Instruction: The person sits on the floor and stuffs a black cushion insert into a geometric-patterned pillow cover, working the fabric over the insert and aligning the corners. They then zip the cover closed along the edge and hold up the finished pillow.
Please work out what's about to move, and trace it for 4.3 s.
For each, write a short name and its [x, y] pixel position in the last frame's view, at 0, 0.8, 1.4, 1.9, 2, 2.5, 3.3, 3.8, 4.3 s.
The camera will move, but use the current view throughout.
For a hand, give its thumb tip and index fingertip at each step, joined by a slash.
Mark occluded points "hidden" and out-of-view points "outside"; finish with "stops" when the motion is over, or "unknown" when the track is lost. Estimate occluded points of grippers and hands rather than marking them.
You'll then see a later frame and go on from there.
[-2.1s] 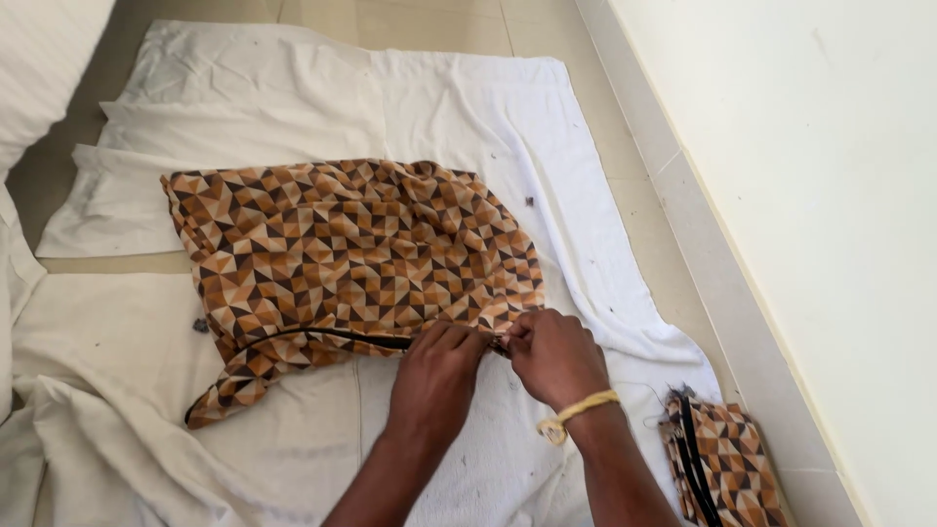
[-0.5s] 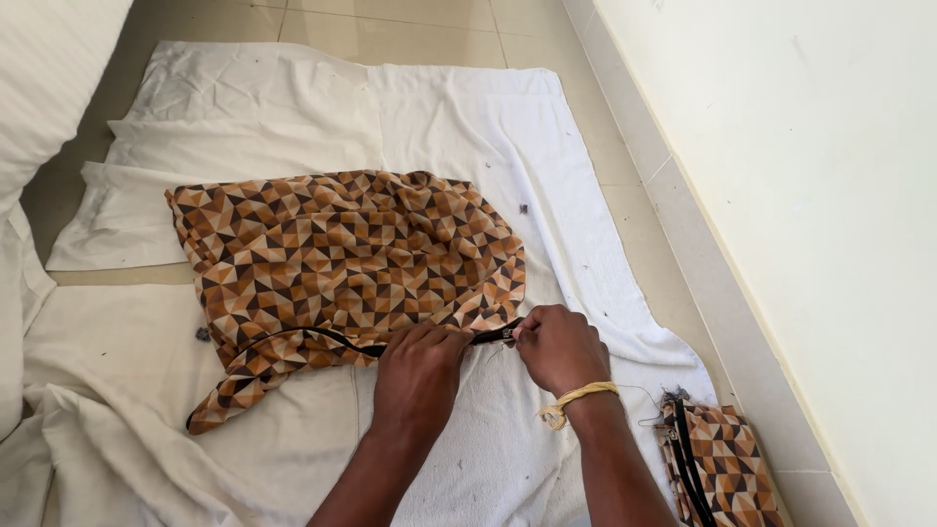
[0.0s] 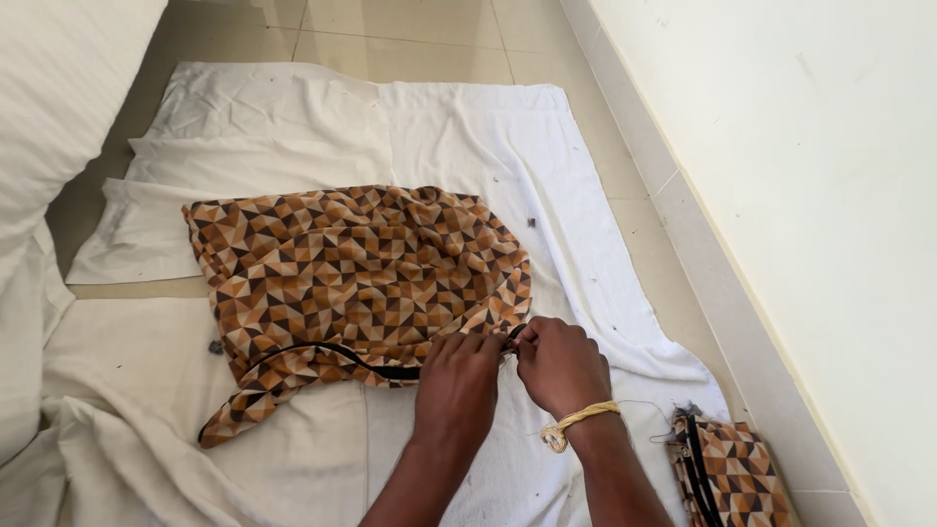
left hand: [491, 360]/[494, 341] [469, 364]/[473, 352] [498, 360]/[491, 353] [499, 380]/[494, 356] [501, 375]/[496, 352] [484, 364]/[479, 323] [273, 416]/[273, 381] [272, 310]/[235, 278] [258, 269]/[243, 304]
right hand: [526, 347]/[522, 347] [524, 347]/[527, 352] [521, 343]/[519, 345] [519, 345]/[519, 353] [519, 342]/[518, 347] [514, 310]/[509, 306] [561, 297]/[564, 282] [536, 309]/[539, 294] [542, 302]/[544, 282]

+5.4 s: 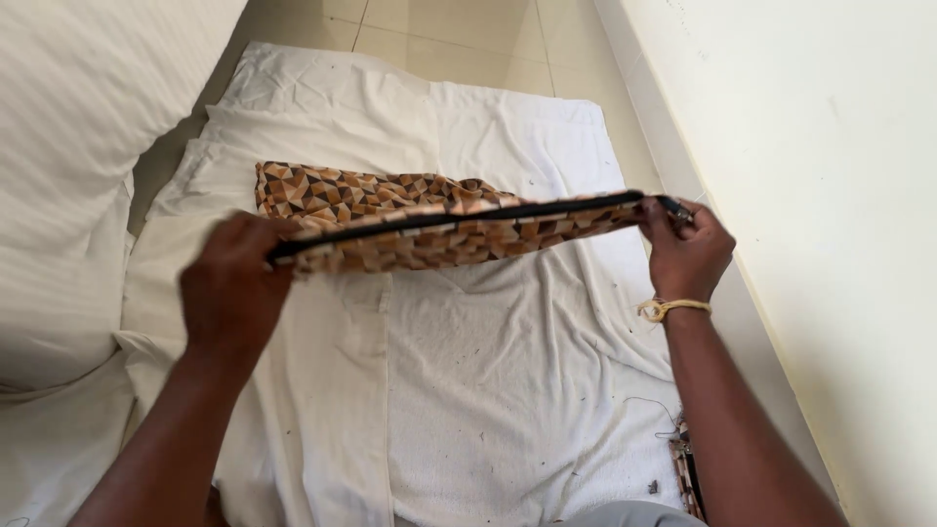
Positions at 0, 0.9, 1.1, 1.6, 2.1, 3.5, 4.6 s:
geometric-patterned pillow cover: [432, 227] [428, 225] [424, 256] [422, 304] [408, 299] [485, 302] [505, 296]
left hand: [298, 259]/[294, 231] [228, 212]/[279, 201] [141, 289]/[244, 260] [314, 310]/[331, 306] [251, 296]/[262, 282] [461, 225]/[447, 192] [199, 197]/[203, 165]
right hand: [648, 206]/[659, 207] [697, 215]/[609, 208] [724, 244]/[624, 228] [573, 321]/[584, 341] [583, 318]/[601, 342] [696, 190]/[689, 175] [774, 254]/[763, 193]

